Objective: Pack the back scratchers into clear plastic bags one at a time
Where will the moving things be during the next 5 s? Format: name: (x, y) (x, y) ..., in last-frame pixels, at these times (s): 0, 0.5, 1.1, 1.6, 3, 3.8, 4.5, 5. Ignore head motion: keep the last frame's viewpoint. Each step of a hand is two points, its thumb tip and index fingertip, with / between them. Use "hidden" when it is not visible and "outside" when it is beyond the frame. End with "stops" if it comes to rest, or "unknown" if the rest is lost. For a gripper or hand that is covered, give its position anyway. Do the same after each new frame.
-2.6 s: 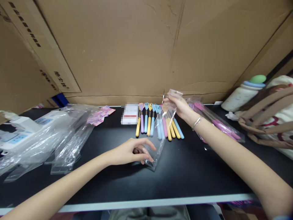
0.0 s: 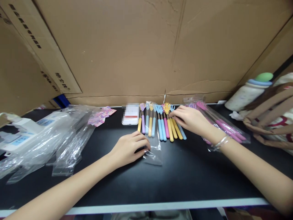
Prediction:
left hand: (147, 148)/(148, 149) (146, 149)/(149, 151) (146, 149)/(149, 150) (146, 149)/(149, 150) (149, 154)/(150, 152) (149, 151)/(148, 154) (154, 148)/(152, 148) (151, 145)/(150, 146)
right hand: (175, 116)/(171, 117) (180, 122)/(177, 122) (177, 122)/(177, 123) (177, 121)/(177, 123) (176, 121)/(177, 123) (178, 121)/(177, 121) (177, 121)/(177, 122) (181, 123)/(179, 120)

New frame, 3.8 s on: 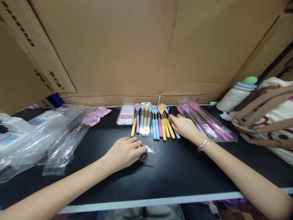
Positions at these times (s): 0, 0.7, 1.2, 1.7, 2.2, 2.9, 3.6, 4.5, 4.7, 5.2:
clear plastic bag: (146, 130) (144, 128) (143, 127) (144, 126) (144, 125) (145, 125) (145, 124) (143, 126) stops
blue back scratcher: (172, 123) (172, 123) (174, 122) (185, 117) (176, 109) (171, 141) (177, 156) (175, 171) (175, 170) (174, 167)
left hand: (142, 150)/(142, 152) (147, 146)/(145, 147) (144, 143)/(143, 144) (141, 139)/(140, 141) (140, 139)/(140, 140) (140, 137)/(140, 138) (142, 138)/(143, 138) (142, 141)/(147, 141) stops
right hand: (172, 121)/(171, 121) (171, 121)/(171, 121) (174, 123)/(173, 120) (186, 118)/(186, 114) (178, 111)/(178, 108) (182, 140)/(177, 135) (193, 164)/(190, 156) (193, 187)/(191, 177) (191, 188)/(189, 178) (189, 181)/(188, 173)

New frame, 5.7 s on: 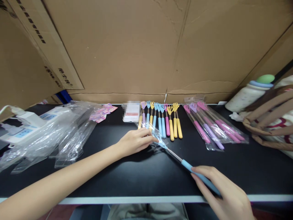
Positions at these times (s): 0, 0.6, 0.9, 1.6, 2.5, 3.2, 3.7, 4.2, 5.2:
clear plastic bag: (146, 124) (140, 130) (137, 131) (131, 130) (127, 128) (131, 132) (133, 138) (131, 135) (130, 142)
blue back scratcher: (182, 162) (175, 158) (173, 157) (167, 139) (145, 129) (138, 133) (135, 138) (133, 135) (136, 141)
left hand: (151, 140)/(156, 141) (158, 154)/(166, 155) (158, 157)/(165, 157) (147, 137)/(148, 127) (137, 127)/(141, 124) (139, 133)/(146, 129) (148, 139)/(153, 138) (140, 135)/(148, 131) (151, 149)/(151, 130)
right hand: (196, 178)/(193, 172) (189, 173)/(185, 168) (187, 169)/(182, 165) (179, 142)/(180, 141) (168, 131)/(164, 131) (168, 137)/(158, 133) (162, 148)/(162, 140) (166, 138)/(161, 134) (166, 134)/(168, 135)

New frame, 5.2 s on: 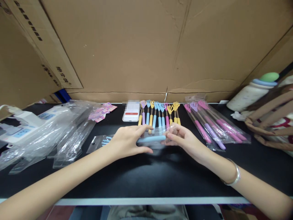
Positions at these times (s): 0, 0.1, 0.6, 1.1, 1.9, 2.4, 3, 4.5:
clear plastic bag: (130, 142) (131, 143) (134, 144) (138, 131) (159, 125) (157, 128) stops
blue back scratcher: (135, 141) (135, 141) (142, 141) (142, 132) (161, 127) (157, 128) stops
left hand: (151, 150)/(151, 130) (151, 146)/(151, 131) (147, 141)/(148, 140) (144, 133)/(145, 130) (157, 121)/(159, 123) (157, 156)/(155, 144) (155, 155)/(149, 150) (153, 148)/(148, 147)
right hand: (166, 134)/(169, 135) (167, 133)/(171, 134) (172, 125)/(174, 126) (182, 119)/(181, 126) (166, 154)/(160, 157) (159, 155)/(159, 158) (161, 156)/(160, 158) (160, 149)/(163, 151)

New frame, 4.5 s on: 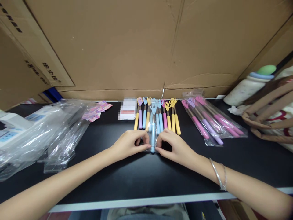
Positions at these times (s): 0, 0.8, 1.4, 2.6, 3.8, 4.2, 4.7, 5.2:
left hand: (150, 146)/(146, 146) (146, 141)/(148, 141) (147, 139)/(149, 140) (148, 144)/(145, 144) (148, 144)/(147, 141) (149, 146)/(143, 145) (149, 141)/(147, 141) (148, 138)/(148, 140)
right hand: (158, 147)/(160, 149) (160, 144)/(156, 147) (160, 145)/(156, 144) (158, 146)/(157, 146) (159, 146)/(155, 143) (158, 146)/(159, 147) (159, 143)/(160, 145) (158, 142)/(157, 143)

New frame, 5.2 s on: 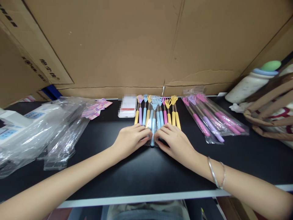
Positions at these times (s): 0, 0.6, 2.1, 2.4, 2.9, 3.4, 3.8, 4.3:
left hand: (149, 136)/(148, 138) (148, 136)/(148, 135) (147, 142)/(149, 141) (146, 142)/(148, 142) (145, 142)/(149, 138) (143, 140)/(152, 136) stops

